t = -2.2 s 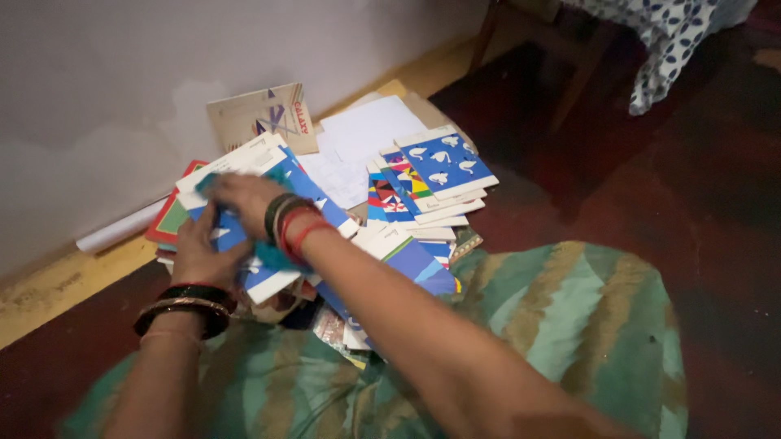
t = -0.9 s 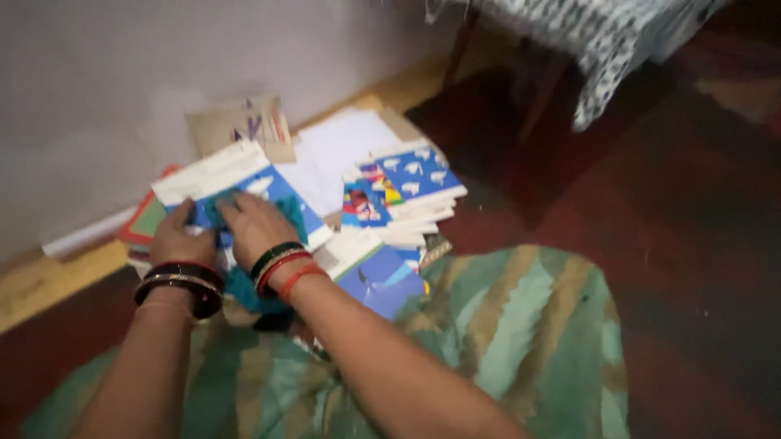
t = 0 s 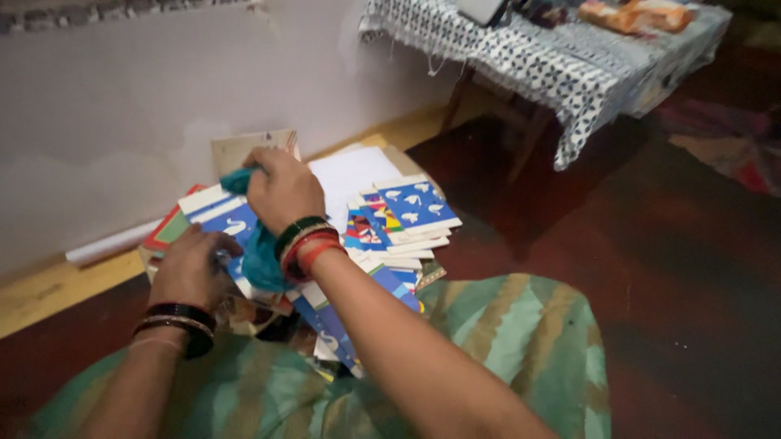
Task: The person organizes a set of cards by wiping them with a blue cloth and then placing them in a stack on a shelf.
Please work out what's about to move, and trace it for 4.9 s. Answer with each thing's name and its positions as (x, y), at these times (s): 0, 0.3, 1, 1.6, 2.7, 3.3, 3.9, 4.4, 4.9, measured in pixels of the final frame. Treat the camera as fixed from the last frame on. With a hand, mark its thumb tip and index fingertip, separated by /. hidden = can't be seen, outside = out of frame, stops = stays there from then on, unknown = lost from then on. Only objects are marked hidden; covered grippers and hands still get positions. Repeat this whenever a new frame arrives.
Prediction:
teal cloth: (256, 232) (233, 241) (247, 249) (182, 270) outside outside (214, 195) (296, 224) (303, 236)
blue swan notebook: (238, 232) (259, 229) (236, 256) (250, 261) outside (12, 412) stops
blue swan notebook: hidden (239, 206) (239, 206) (239, 206) (239, 206) (239, 206) (239, 206) (252, 214) (262, 222)
left hand: (217, 264)/(231, 246) (229, 252)/(223, 235) (220, 264)/(193, 257) (199, 281)/(207, 275) outside (1, 438)/outside (200, 221)/(181, 204) (263, 262)/(229, 251) (259, 268)/(230, 253)
right hand: (260, 173)/(250, 161) (239, 253)/(222, 226) (248, 259)/(232, 236) (197, 286)/(161, 263) (43, 396)/outside (24, 434)/outside (214, 215)/(216, 173) (293, 248)/(303, 219) (298, 249)/(324, 228)

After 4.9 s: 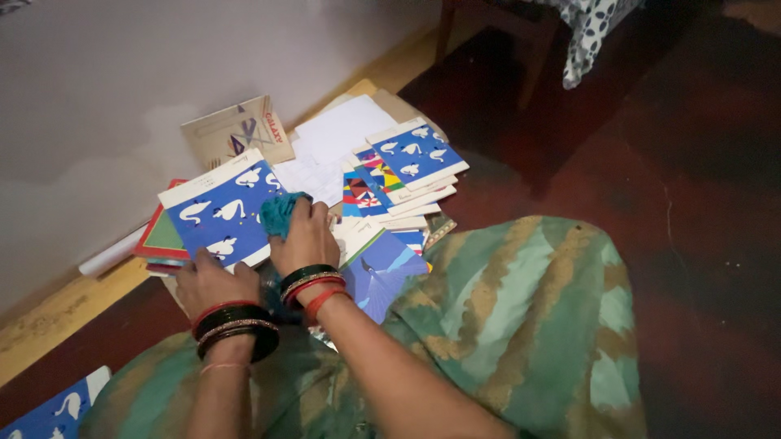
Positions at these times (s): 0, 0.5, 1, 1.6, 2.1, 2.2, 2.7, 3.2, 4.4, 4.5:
teal cloth: (278, 219) (285, 262) (241, 216) (200, 241) (291, 234) (302, 226) (347, 189) (353, 203) (305, 248) (314, 267)
blue swan notebook: (228, 213) (234, 224) (197, 272) (233, 291) (312, 261) (310, 277) (331, 263) (306, 244) (306, 259) (294, 253)
left hand: (238, 261)/(207, 250) (218, 267)/(169, 277) (198, 287)/(196, 261) (169, 275)/(196, 250) (241, 240)/(272, 220) (256, 244)/(296, 229) (280, 227)/(317, 217) (283, 205)/(274, 211) (234, 227)/(274, 206) (228, 228)/(275, 206)
right hand: (275, 235)/(300, 207) (288, 232)/(300, 220) (237, 236)/(259, 193) (230, 287)/(187, 258) (303, 285)/(267, 257) (319, 265)/(286, 231) (349, 222)/(339, 187) (353, 234)/(358, 193) (299, 249)/(289, 211) (305, 244)/(295, 207)

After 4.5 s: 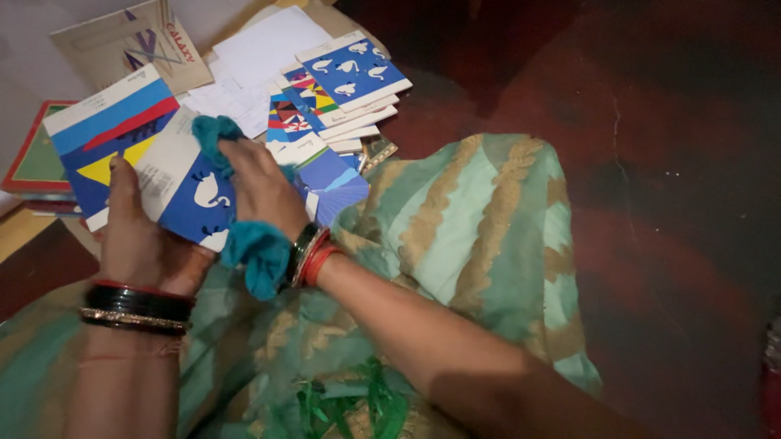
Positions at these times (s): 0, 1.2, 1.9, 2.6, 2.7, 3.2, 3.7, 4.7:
teal cloth: (242, 207) (225, 189) (236, 191) (255, 173) (247, 190) (236, 199) (183, 187) (238, 165)
blue swan notebook: (210, 189) (214, 195) (162, 176) (183, 192) (185, 199) (197, 218) (219, 231) (166, 244)
left hand: (114, 158)/(180, 132) (159, 189)/(196, 171) (146, 176)/(193, 167) (146, 183)/(188, 172) (159, 184)/(193, 169) (156, 185)/(186, 169) (142, 182)/(175, 169) (70, 188)/(116, 193)
right hand: (229, 182)/(210, 137) (229, 218)/(199, 185) (234, 223)/(212, 186) (246, 198)/(221, 162) (244, 201)/(218, 165) (235, 221)/(207, 184) (212, 232)/(185, 207) (232, 212)/(218, 176)

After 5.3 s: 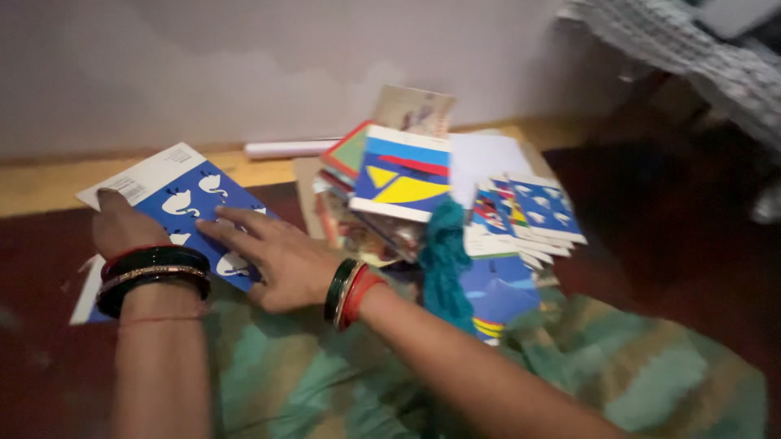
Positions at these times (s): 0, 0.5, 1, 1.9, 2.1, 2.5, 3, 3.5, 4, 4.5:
teal cloth: (445, 262) (445, 262) (445, 262) (445, 262) (456, 239) (459, 237) (477, 192) (432, 194) (444, 176) (477, 250)
blue swan notebook: (195, 219) (139, 267) (141, 253) (205, 244) (220, 242) (253, 238) stops
blue notebook with yellow and red sailboat: (404, 173) (404, 173) (404, 173) (404, 173) (404, 173) (404, 173) (410, 174) (398, 167) (433, 156) (417, 195)
left hand: (99, 191)/(142, 188) (80, 279)/(62, 288) (128, 261)/(86, 245) (392, 298)/(391, 271) (405, 312)/(414, 250) (429, 297)/(442, 229) (449, 200)/(447, 153) (431, 243)/(416, 169) (458, 152)/(447, 143) (417, 162)/(427, 180)
right hand: (249, 286)/(203, 223) (166, 328)/(135, 273) (167, 312)/(144, 253) (400, 320)/(402, 291) (438, 301)/(460, 252) (442, 268)/(441, 250) (504, 196)/(514, 176) (428, 200)/(437, 196) (477, 153)/(470, 148) (458, 222)/(463, 215)

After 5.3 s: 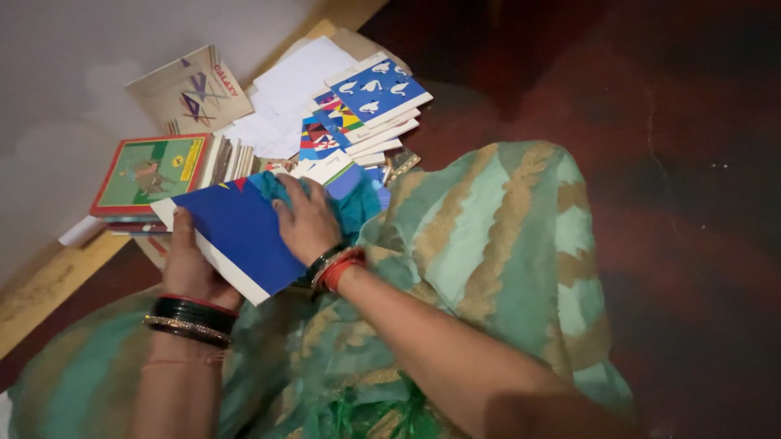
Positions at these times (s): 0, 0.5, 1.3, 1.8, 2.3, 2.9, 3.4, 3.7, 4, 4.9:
teal cloth: (327, 201) (311, 178) (244, 196) (235, 195) (270, 135) (234, 210) (256, 207) (268, 167) (242, 176) (258, 180)
blue notebook with yellow and red sailboat: (250, 232) (235, 225) (254, 205) (260, 202) (268, 188) (266, 189) (254, 201) (237, 191) (221, 175) (207, 184)
left hand: (179, 208)/(218, 194) (159, 209)/(208, 188) (180, 187)/(215, 172) (185, 185)/(225, 169) (242, 201)/(238, 173) (176, 198)/(208, 181) (221, 191)/(252, 185) (199, 186)/(241, 165) (230, 184)/(252, 169) (180, 187)/(219, 165)
right hand: (267, 202)/(274, 168) (252, 171)/(244, 142) (215, 227)/(210, 200) (223, 224)/(210, 187) (260, 167)/(233, 129) (241, 215)/(225, 185) (260, 222)/(257, 185) (271, 179)/(258, 143) (248, 204)/(238, 159) (250, 200)/(245, 163)

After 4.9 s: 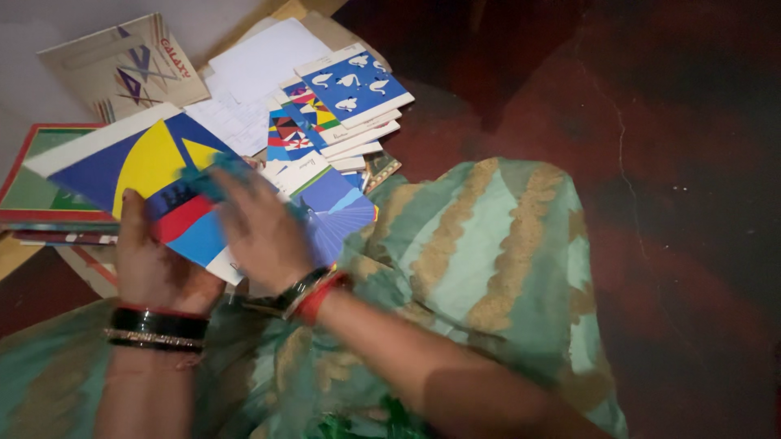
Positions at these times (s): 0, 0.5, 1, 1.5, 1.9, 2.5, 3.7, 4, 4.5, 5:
teal cloth: (220, 180) (181, 193) (153, 176) (258, 143) (179, 175) (231, 188) (212, 182) (202, 181) (240, 175) (226, 189)
blue notebook with yellow and red sailboat: (165, 189) (199, 208) (228, 210) (209, 211) (165, 194) (159, 212) (162, 219) (156, 217) (158, 195) (143, 207)
left hand: (123, 188)/(176, 162) (133, 171)/(190, 163) (142, 182)/(187, 160) (150, 177)/(165, 172) (115, 146)/(181, 138) (84, 189)/(141, 161) (94, 201)/(148, 172) (93, 204)/(137, 174) (164, 208)/(196, 196) (96, 214)/(151, 181)
right hand: (214, 207)/(210, 163) (195, 222)/(188, 183) (182, 213)/(160, 176) (250, 162)/(261, 124) (216, 211)/(183, 151) (236, 206)/(229, 164) (216, 209)/(203, 161) (213, 209)/(181, 163) (247, 206)/(237, 155) (249, 214)/(221, 168)

